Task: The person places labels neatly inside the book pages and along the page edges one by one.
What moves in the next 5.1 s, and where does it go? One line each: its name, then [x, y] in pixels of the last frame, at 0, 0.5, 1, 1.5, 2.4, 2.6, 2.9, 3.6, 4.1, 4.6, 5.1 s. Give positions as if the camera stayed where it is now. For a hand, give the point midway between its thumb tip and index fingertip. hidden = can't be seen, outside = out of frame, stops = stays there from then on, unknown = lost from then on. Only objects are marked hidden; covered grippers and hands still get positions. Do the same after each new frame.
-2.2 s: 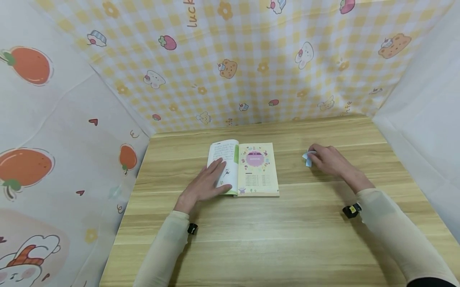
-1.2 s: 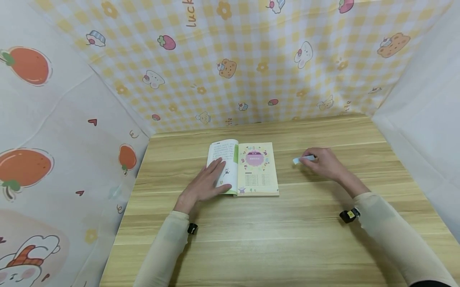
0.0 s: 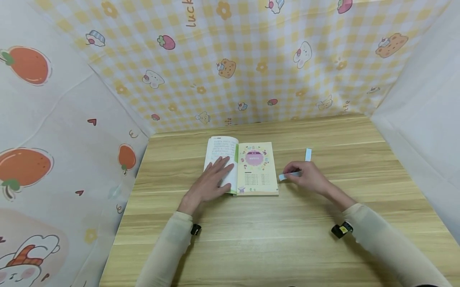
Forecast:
light blue sticky label: [289, 175] [284, 184] [281, 187] stops
right hand: [282, 177] [278, 185] [276, 190] [275, 192] stops

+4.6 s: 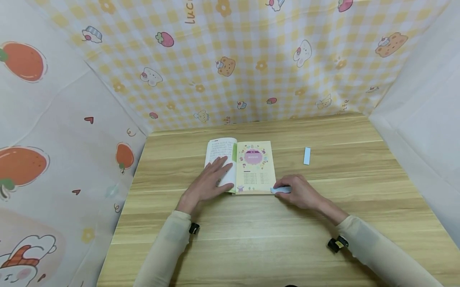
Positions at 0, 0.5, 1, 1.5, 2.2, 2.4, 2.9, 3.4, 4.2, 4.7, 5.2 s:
right hand: [272, 194] [273, 194] [273, 195] [273, 197] [272, 201] [272, 201] [275, 197] [272, 201] [272, 204] [274, 201] [276, 186]

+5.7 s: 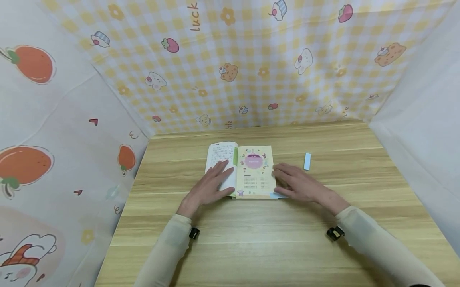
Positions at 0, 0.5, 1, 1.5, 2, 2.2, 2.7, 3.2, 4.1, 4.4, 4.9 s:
light blue sticky label: [277, 195] [277, 195] [277, 195] [277, 195] [277, 195] [279, 192] [277, 189] [279, 182] [278, 194] stops

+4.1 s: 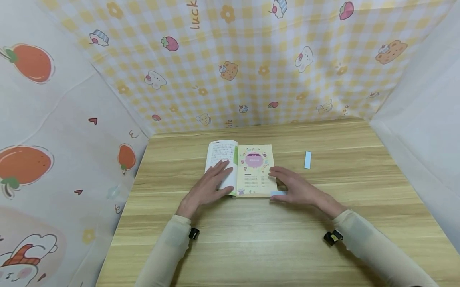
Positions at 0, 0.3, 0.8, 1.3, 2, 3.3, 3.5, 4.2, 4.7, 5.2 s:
light blue sticky label: [279, 193] [279, 193] [279, 193] [276, 190] [279, 183] [257, 175] [250, 178] [234, 184] [230, 194] hidden
right hand: [268, 186] [269, 190] [270, 189] [274, 192] [272, 184] [261, 176] [257, 177] [247, 182] [243, 188] [241, 193]

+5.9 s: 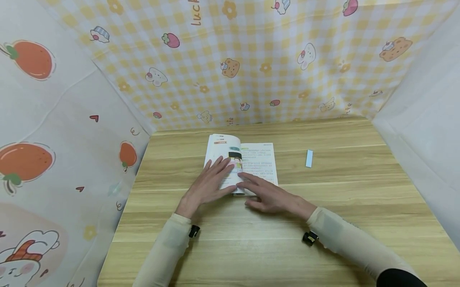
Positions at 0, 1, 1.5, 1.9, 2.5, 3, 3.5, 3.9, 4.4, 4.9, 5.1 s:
left hand: [232, 176] [229, 179] [221, 177] [226, 178] [233, 175] unknown
right hand: [239, 196] [239, 187] [236, 190] [235, 193] [239, 192] [262, 181] [292, 168] [304, 165] [308, 159] [307, 154] [306, 155]

